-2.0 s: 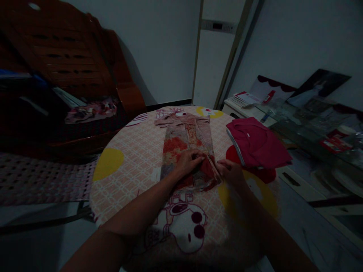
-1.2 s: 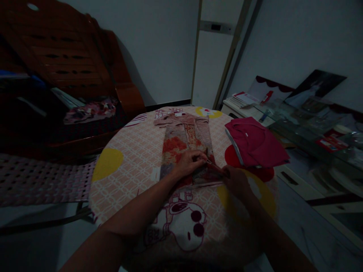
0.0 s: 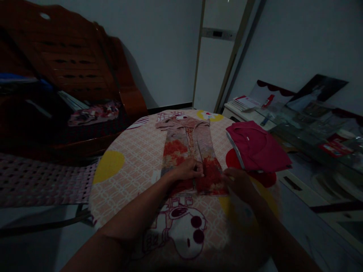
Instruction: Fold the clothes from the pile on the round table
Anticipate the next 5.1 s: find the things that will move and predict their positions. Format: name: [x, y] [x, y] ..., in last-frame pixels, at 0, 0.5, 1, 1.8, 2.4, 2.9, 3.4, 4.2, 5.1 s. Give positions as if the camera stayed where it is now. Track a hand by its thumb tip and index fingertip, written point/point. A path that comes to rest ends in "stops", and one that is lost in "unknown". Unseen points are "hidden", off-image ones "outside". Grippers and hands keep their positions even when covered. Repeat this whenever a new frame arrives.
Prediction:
left hand: [203, 177]/[200, 178] [200, 182]/[198, 179] [199, 183]/[198, 180] [199, 183]/[199, 181] [200, 182]/[199, 180] [188, 178]/[191, 177] [192, 189]/[192, 186] [188, 188]/[190, 191] [192, 165]/[189, 164]
right hand: [223, 175]/[222, 179] [211, 151]/[214, 155] [215, 147]/[214, 146] [210, 134]/[211, 135] [202, 133]/[202, 133] [188, 134]/[187, 136] unknown

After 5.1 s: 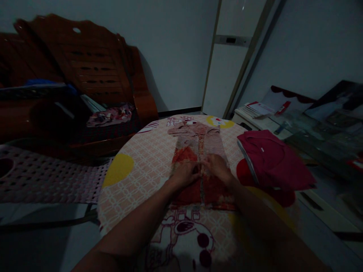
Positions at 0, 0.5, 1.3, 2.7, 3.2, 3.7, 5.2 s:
left hand: [201, 174]/[198, 172] [199, 171]/[197, 171] [201, 169]/[202, 159] [188, 199]/[195, 195] [188, 199]/[196, 197] [184, 198]/[190, 198] [179, 193]/[182, 200]
right hand: [204, 161]/[206, 163] [205, 164]/[206, 166] [204, 172]/[203, 161] [224, 200]/[212, 195] [225, 200]/[214, 194] [230, 203]/[217, 198] [214, 197]/[220, 201]

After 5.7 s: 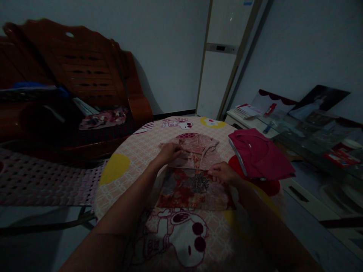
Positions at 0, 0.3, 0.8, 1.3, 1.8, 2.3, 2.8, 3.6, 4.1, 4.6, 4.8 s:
left hand: [183, 153]/[184, 155] [178, 139]/[179, 137] [178, 141]/[177, 140] [175, 140]/[174, 141] [176, 140]/[176, 142] [177, 140]/[177, 140] [176, 129]/[177, 130] [183, 129]/[185, 128] [184, 136]/[187, 130] [183, 134]/[185, 130] [169, 137]/[170, 135]
right hand: [209, 173]/[212, 178] [218, 148]/[215, 150] [216, 142]/[215, 143] [222, 142]/[223, 144] [213, 140]/[212, 140] [212, 140]/[212, 140] [217, 128]/[217, 127] unknown

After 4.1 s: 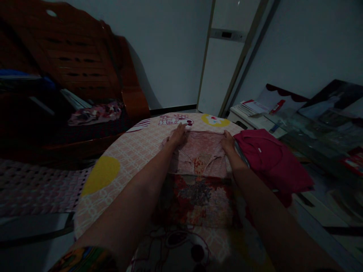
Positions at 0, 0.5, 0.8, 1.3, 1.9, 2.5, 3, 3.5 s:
left hand: [184, 135]/[188, 128] [183, 134]/[185, 129] [167, 137]/[168, 135] [167, 139]/[166, 141] [181, 129]/[184, 125] [178, 131]/[178, 130] [178, 127]/[179, 127] [176, 125]/[176, 126]

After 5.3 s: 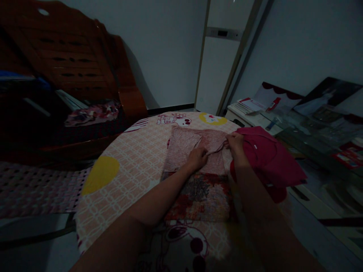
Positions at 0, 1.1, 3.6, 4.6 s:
left hand: [206, 156]/[207, 154] [201, 156]/[203, 145] [182, 180]/[183, 173] [180, 166]/[179, 167]
right hand: [226, 136]/[224, 138] [216, 134]/[213, 134] [205, 181]/[196, 174] [218, 171]/[218, 171]

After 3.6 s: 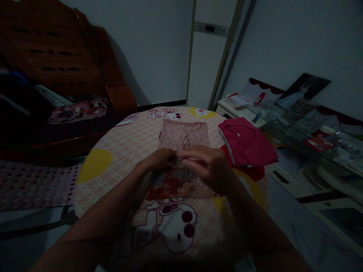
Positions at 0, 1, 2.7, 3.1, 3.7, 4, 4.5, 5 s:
pink and red floral shirt: [184, 161] [185, 158] [184, 144] [184, 163] [186, 170] stops
left hand: [173, 167]/[174, 162] [170, 154]/[169, 155] [167, 161]/[173, 160] [167, 195]/[167, 196] [161, 143]/[159, 141] [163, 145]/[158, 145] [165, 139]/[162, 139] [164, 142]/[163, 139]
right hand: [190, 161]/[182, 156] [205, 157]/[205, 157] [199, 165]/[195, 166] [201, 191]/[199, 192] [211, 145]/[212, 140] [208, 143]/[208, 144] [206, 141]/[207, 140] [206, 140]/[207, 138]

